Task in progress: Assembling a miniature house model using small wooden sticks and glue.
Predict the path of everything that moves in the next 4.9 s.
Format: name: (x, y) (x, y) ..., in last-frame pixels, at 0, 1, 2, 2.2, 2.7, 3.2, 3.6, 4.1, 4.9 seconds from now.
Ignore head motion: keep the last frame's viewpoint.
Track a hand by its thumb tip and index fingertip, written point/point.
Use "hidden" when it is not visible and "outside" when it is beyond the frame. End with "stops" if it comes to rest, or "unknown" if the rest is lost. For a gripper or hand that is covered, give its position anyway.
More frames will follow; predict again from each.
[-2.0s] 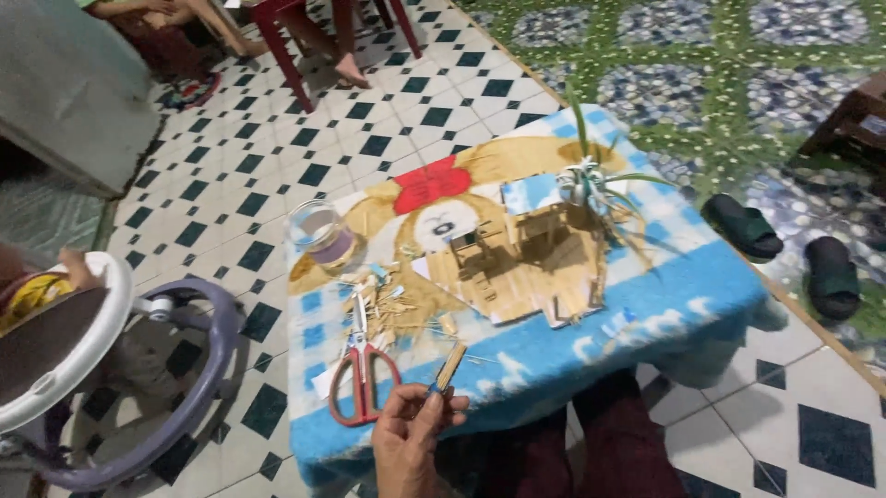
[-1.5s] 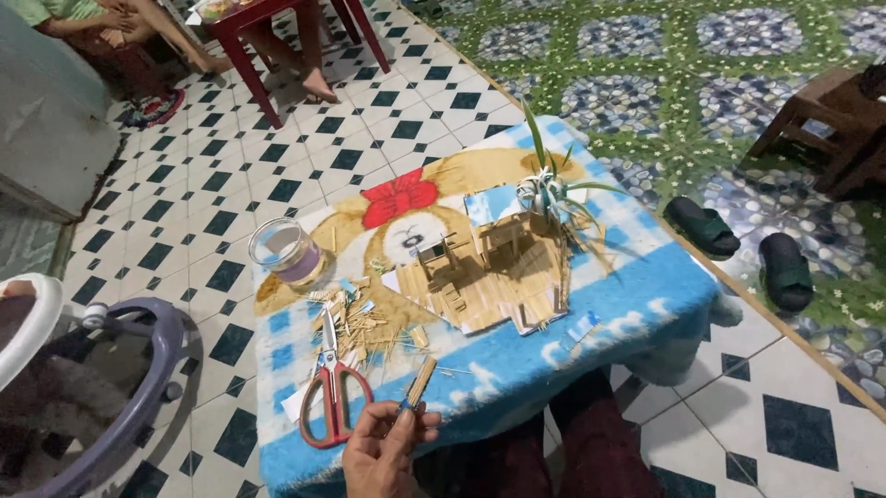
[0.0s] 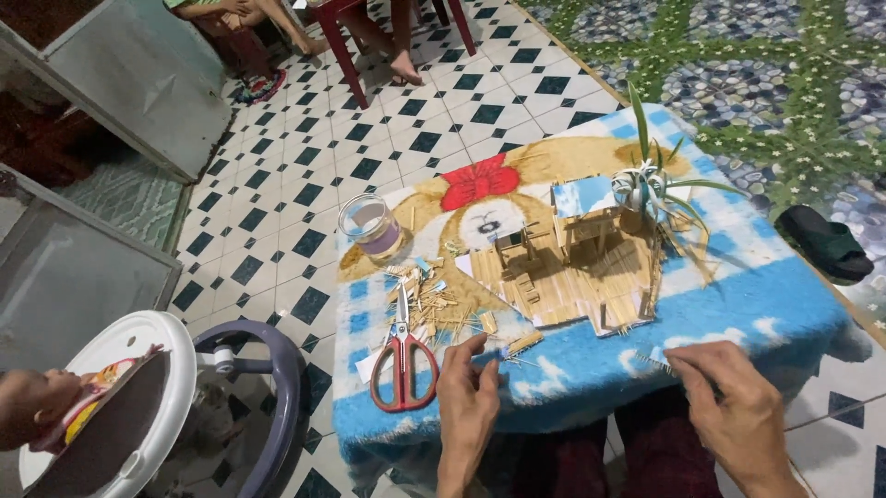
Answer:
fence strip of short sticks on blue backing: (662, 358) (648, 372) (576, 416) (571, 413) (562, 412) (551, 413) (547, 410) (560, 413) (550, 425)
left hand: (492, 357)/(486, 332) (542, 394)/(552, 370) (559, 404)/(556, 381) (554, 401)/(551, 381) (565, 418)/(553, 398) (554, 415)/(546, 405) (551, 411)/(542, 404) (535, 414)/(530, 377) (525, 411)/(532, 389)
right hand: (680, 363)/(667, 350) (669, 385)/(661, 369) (602, 422)/(597, 420) (600, 425)/(598, 423) (588, 422)/(583, 426) (581, 421)/(578, 423) (582, 420)/(577, 422) (589, 422)/(589, 423) (586, 426)/(581, 433)

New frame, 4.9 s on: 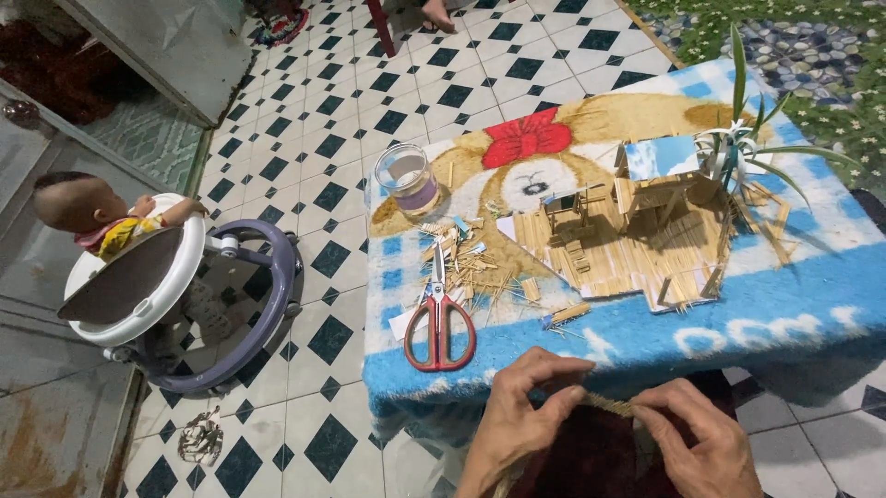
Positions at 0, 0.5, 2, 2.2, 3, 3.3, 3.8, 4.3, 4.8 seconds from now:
fence strip of short sticks on blue backing: (606, 404) (614, 402) (555, 267) (553, 262) (552, 253) (549, 253) (549, 253) (550, 255) (554, 259)
left hand: (584, 388)/(591, 365) (599, 400)/(614, 385) (538, 251)/(546, 246) (540, 247)/(546, 239) stops
right hand: (640, 407)/(632, 413) (633, 395)/(625, 396) (571, 287)/(571, 288) (568, 281)/(566, 282) (565, 271)/(565, 277) (560, 271)/(562, 273) (560, 272)/(562, 276) stops

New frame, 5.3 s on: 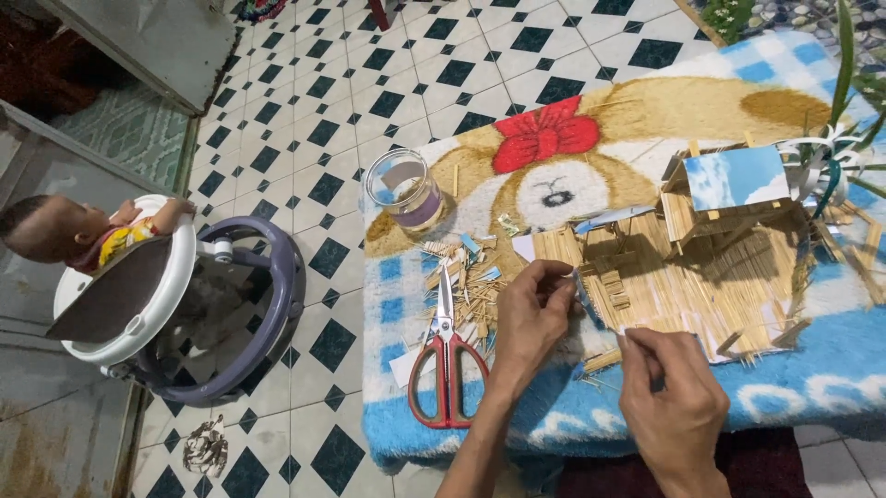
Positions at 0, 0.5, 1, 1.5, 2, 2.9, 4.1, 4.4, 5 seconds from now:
fence strip of short sticks on blue backing: (590, 303) (588, 301) (587, 304) (582, 298) (582, 319) (558, 283) (577, 288) (581, 289) (585, 291)
left hand: (569, 286)/(576, 274) (571, 287)/(576, 276) (567, 287)/(574, 278) (561, 286)/(569, 276) (545, 331)/(568, 318) (569, 317)/(563, 306) (608, 313)/(597, 294) (620, 315)/(610, 299) (624, 314)/(611, 295)
right hand: (623, 339)/(626, 336) (646, 364)/(648, 364) (607, 334)/(622, 314) (600, 322)/(603, 324) (607, 349)/(607, 333) (687, 388)/(707, 375) (689, 387)/(712, 377) stops

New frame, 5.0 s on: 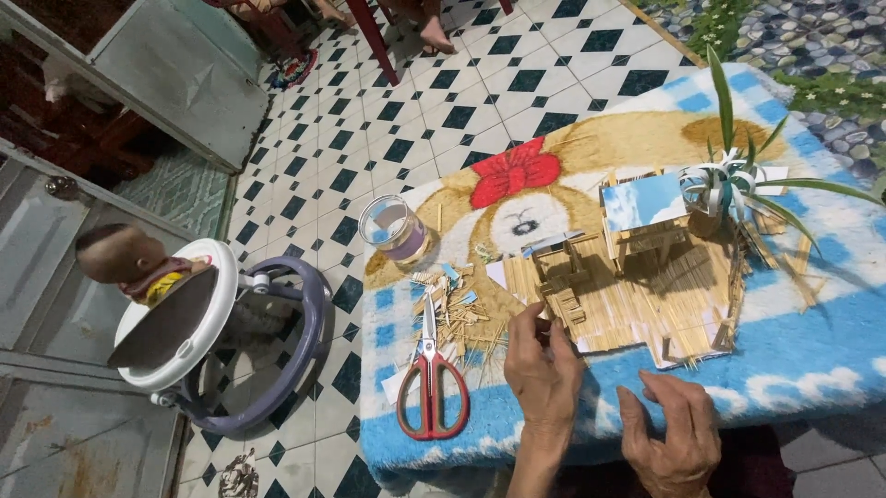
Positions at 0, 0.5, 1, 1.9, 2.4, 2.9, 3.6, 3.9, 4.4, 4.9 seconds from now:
left hand: (554, 322)/(546, 307) (555, 324)/(542, 305) (553, 339)/(534, 316) (492, 350)/(492, 320) (474, 379)/(477, 354) (487, 402)/(488, 364) (508, 373)/(533, 331) (531, 381)/(539, 321) (525, 380)/(539, 322) (503, 359)/(490, 323)
right hand: (623, 385)/(642, 375) (621, 384)/(641, 373) (619, 382)/(639, 375) (604, 384)/(627, 373) (608, 385)/(628, 371) stops

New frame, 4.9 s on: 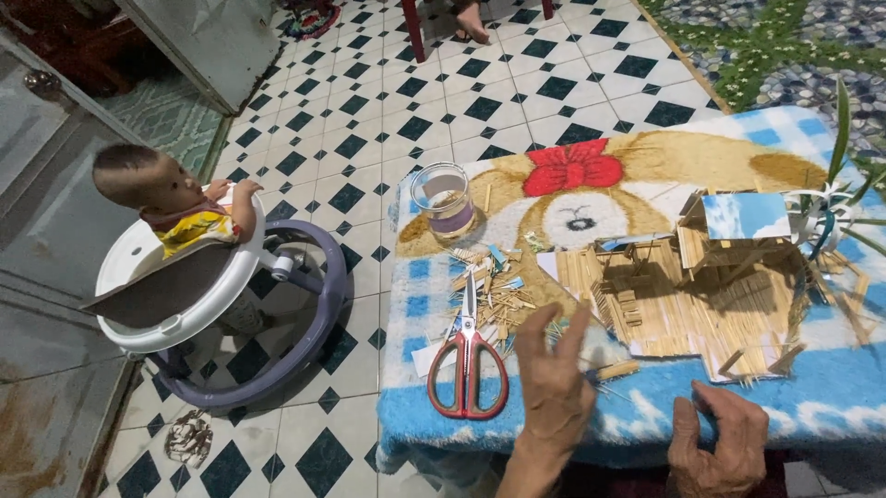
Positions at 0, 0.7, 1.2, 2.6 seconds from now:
left hand: (579, 347)/(584, 308) (483, 416)/(481, 386) (617, 405)/(625, 380) (599, 397)/(597, 379)
right hand: (679, 396)/(698, 387) (687, 409)/(699, 395) (695, 413)/(709, 402) (699, 409)/(708, 394)

